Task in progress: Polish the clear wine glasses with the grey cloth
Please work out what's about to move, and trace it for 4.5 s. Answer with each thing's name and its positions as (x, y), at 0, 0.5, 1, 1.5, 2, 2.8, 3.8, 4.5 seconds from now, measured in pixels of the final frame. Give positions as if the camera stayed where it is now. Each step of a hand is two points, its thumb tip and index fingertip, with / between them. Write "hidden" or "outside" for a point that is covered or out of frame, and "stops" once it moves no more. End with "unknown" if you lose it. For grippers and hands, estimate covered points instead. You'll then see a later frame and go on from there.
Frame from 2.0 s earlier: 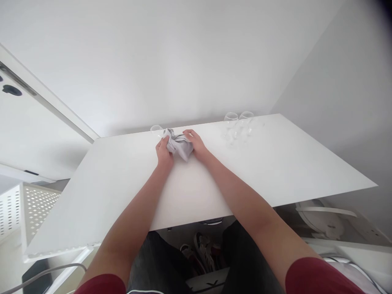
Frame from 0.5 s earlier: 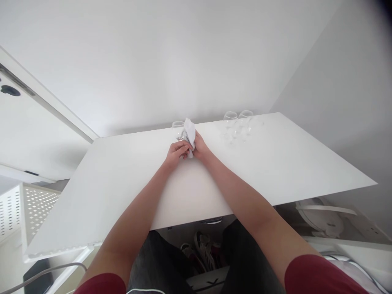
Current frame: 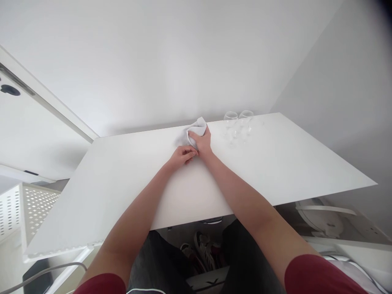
grey cloth: (196, 131) (188, 139) (191, 130) (188, 133) (194, 140) (180, 152) (180, 151) (183, 153)
clear wine glass: (194, 137) (191, 139) (191, 137) (189, 138) (189, 139) hidden (169, 136) (169, 136)
left hand: (196, 153)/(197, 156) (198, 155)/(198, 158) (194, 156)/(196, 158) (195, 153)/(196, 157) (185, 140)/(185, 137) unknown
right hand: (189, 131)/(194, 127) (191, 128)/(191, 132) (184, 136)/(189, 128) (183, 138)/(188, 129) (193, 126)/(198, 128) (177, 136)/(177, 142) (177, 135)/(174, 142) (172, 142)/(176, 148)

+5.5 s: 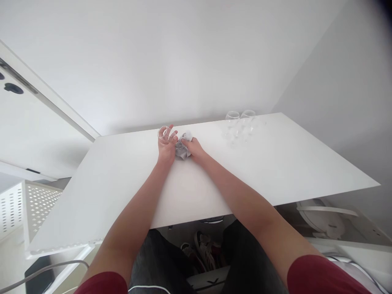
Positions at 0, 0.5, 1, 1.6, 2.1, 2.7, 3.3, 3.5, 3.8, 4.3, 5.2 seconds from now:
grey cloth: (183, 146) (188, 146) (184, 150) (177, 152) (193, 160) (213, 156) (211, 153) (191, 166) (203, 166) (207, 166) (208, 165)
clear wine glass: (166, 136) (171, 136) (165, 135) (169, 138) (195, 133) (223, 129) stops
left hand: (177, 137)/(167, 128) (182, 139)/(175, 129) (174, 134)/(165, 128) (180, 136)/(172, 129) (176, 134)/(172, 129) (180, 134)/(174, 150) (186, 138)/(175, 151) (185, 138)/(175, 153) (178, 135)/(172, 152) (192, 152)/(178, 160) (190, 151)/(181, 164)
right hand: (180, 139)/(181, 140) (184, 137)/(187, 140) (182, 144)/(183, 146) (176, 155)/(174, 150) (194, 156)/(193, 148) (215, 150)/(214, 144) (211, 149)/(209, 145) (192, 164)/(191, 167) (192, 161)/(197, 165) (194, 159)/(201, 162) (195, 161)/(203, 164)

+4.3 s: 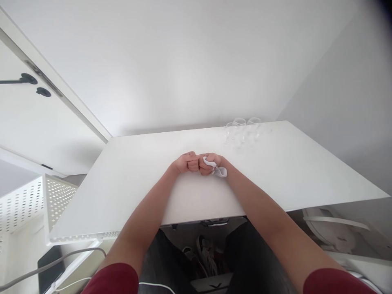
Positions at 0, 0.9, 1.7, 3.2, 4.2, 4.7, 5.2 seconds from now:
left hand: (201, 155)/(187, 161) (200, 153)/(190, 165) (215, 134)/(219, 132) unknown
right hand: (202, 161)/(209, 164) (204, 163)/(211, 166) (203, 164)/(207, 166) (202, 168)/(208, 170) (202, 170)/(209, 172) stops

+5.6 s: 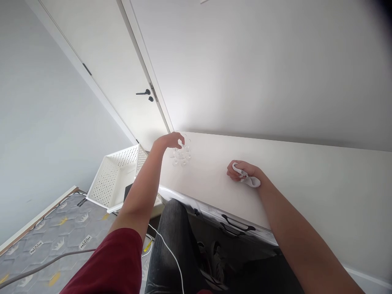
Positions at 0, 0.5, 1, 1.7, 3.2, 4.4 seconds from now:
clear wine glass: hidden hidden hidden hidden (184, 153) (225, 146)
left hand: (181, 149)/(184, 145) (182, 150)/(183, 146) (181, 150)/(183, 146) (181, 150)/(182, 147) (186, 158)/(185, 156) (233, 152)/(228, 140)

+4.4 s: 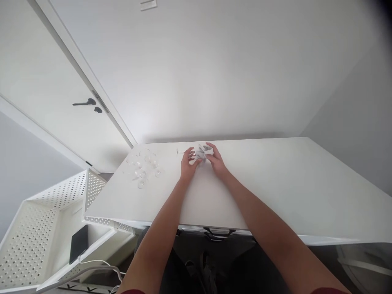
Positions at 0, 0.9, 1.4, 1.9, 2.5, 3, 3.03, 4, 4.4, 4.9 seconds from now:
grey cloth: hidden (207, 157) (207, 158) (206, 156) (204, 157) (205, 156) (205, 156) (207, 156) (206, 155) (217, 157)
clear wine glass: (194, 154) (199, 155) (200, 155) (200, 156) (200, 158) (200, 156) (200, 156) (202, 155) stops

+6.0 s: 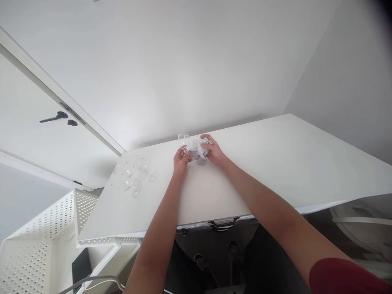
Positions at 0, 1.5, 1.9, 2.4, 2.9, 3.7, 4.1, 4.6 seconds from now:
grey cloth: (199, 151) (201, 145) (199, 148) (199, 146) (201, 150) (199, 152) (197, 153) (193, 160)
clear wine glass: (184, 143) (195, 142) (197, 146) (196, 147) (199, 149) (195, 146) (193, 148) (186, 152)
left hand: (190, 151)/(188, 147) (192, 150)/(196, 159) (195, 152)/(196, 160) (195, 152)/(197, 161) (198, 157)/(196, 164) (193, 150)/(196, 158) (192, 153)/(186, 156) (182, 148)/(186, 146)
right hand: (201, 145)/(202, 138) (211, 134)/(203, 141) (197, 147)/(199, 136) (196, 149)/(198, 139) (195, 149)/(198, 152) (196, 146)/(194, 147) (192, 150)/(194, 146) (189, 160)/(189, 157)

